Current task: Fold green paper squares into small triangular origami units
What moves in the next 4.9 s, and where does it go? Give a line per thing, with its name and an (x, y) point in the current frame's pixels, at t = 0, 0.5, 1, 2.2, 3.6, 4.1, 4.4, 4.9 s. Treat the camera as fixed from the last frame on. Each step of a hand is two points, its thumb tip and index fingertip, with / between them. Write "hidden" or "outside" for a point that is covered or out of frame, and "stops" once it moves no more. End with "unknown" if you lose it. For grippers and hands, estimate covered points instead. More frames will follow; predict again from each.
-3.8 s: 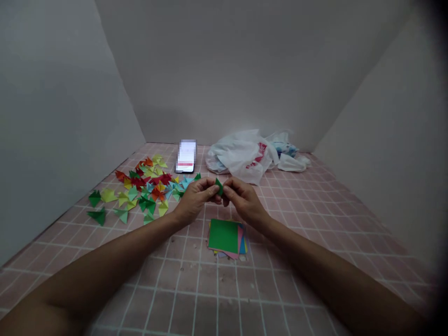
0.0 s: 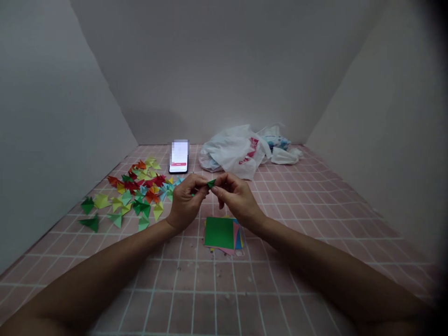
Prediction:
right hand: (210, 188)/(216, 188) (211, 192)/(213, 192) (211, 190)/(213, 189) (211, 187)/(217, 189) (213, 187)/(213, 190) (215, 189)/(218, 195) (217, 189)/(218, 194) (220, 183)/(222, 186)

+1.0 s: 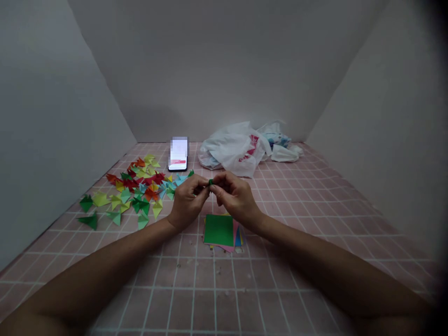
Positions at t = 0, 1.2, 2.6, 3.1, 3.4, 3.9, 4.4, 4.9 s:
right hand: (210, 187)/(213, 187) (211, 184)/(217, 187) (212, 185)/(212, 187) (215, 187)/(217, 192) (217, 187)/(218, 191) (219, 181)/(221, 183) (214, 186)/(217, 187) (217, 186)/(222, 183)

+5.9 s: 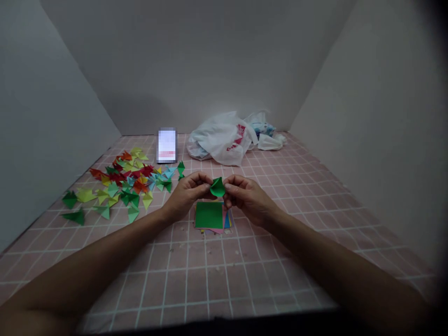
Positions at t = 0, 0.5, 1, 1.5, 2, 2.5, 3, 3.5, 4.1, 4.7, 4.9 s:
folded green origami paper: (218, 188) (218, 187) (220, 190) (222, 192) (225, 193) (223, 195) (222, 190) (222, 194) stops
left hand: (215, 186)/(210, 183) (217, 189)/(211, 186) (217, 182)/(217, 189) (220, 190)/(219, 189) (223, 197)/(220, 191) (226, 196)/(219, 192) (221, 188)/(218, 188) (225, 196)/(219, 189) (223, 191)/(222, 189) (225, 197)/(218, 191) (224, 197)/(216, 192)
right hand: (222, 186)/(225, 188) (222, 189)/(226, 190) (222, 193)/(225, 192) (219, 195)/(225, 190) (225, 197)/(224, 187) (226, 198)/(222, 188) (222, 191)/(225, 183) (226, 195)/(224, 190) (224, 192)/(227, 187) (223, 194)/(225, 189) (222, 195)/(224, 190)

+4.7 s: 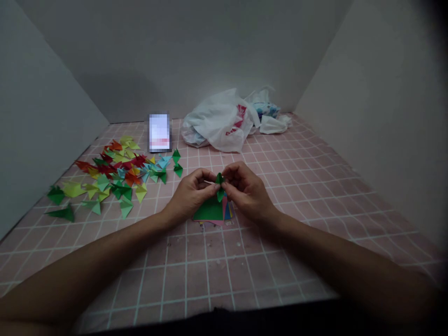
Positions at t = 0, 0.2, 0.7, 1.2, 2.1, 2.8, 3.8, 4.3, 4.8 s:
folded green origami paper: (220, 186) (218, 187) (216, 186) (216, 188) (218, 189) (218, 191) (218, 197) (225, 178) (216, 180)
left hand: (224, 187)/(216, 181) (223, 187)/(214, 183) (221, 184)/(212, 182) (222, 185)/(212, 183) (222, 187)/(213, 186) (222, 190)/(214, 189) (223, 190)/(215, 193) (229, 190)/(219, 169) (219, 182)/(216, 175)
right hand: (222, 184)/(224, 179) (221, 185)/(223, 179) (217, 183)/(222, 182) (216, 186)/(221, 184) (218, 186)/(224, 190) (220, 183)/(223, 188) (221, 184)/(232, 195) (231, 170)/(239, 186) (217, 185)/(223, 199)

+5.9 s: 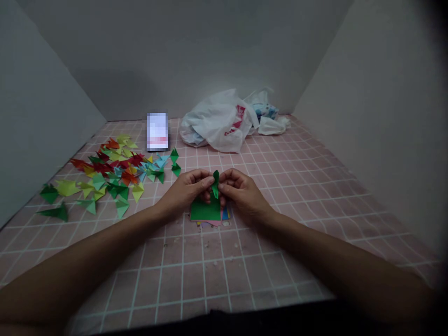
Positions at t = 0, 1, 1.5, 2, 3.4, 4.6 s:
folded green origami paper: (216, 184) (216, 187) (215, 188) (217, 189) (217, 192) (215, 198)
left hand: (221, 181)/(216, 183) (222, 183)/(215, 184) (220, 187)/(215, 186) (222, 191)/(215, 188) (218, 185)/(215, 190) (216, 194)/(212, 195)

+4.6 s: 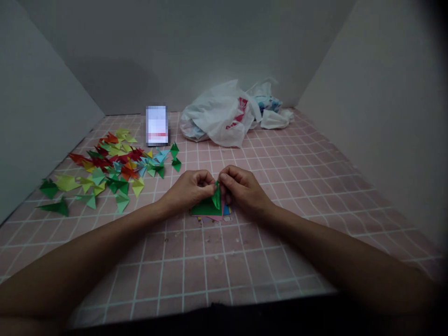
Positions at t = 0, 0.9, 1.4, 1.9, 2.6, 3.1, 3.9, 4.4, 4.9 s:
folded green origami paper: (216, 193) (214, 184) (206, 175) (209, 173) (219, 172) (218, 175) (217, 172) (221, 177) (215, 173)
left hand: (218, 189)/(213, 190) (212, 176)/(209, 180) (208, 170)/(202, 174) (207, 170)/(201, 172) (217, 177)/(216, 170) (220, 179)/(218, 178) (213, 181)/(213, 177) (219, 184)/(217, 181) (218, 182)/(214, 177)
right hand: (218, 176)/(221, 184) (212, 184)/(219, 181) (213, 185)/(218, 180) (213, 184)/(218, 182) (218, 173)/(218, 180) (216, 177)/(219, 182) (221, 169)/(217, 175) (219, 175)/(224, 184) (214, 181)/(221, 173)

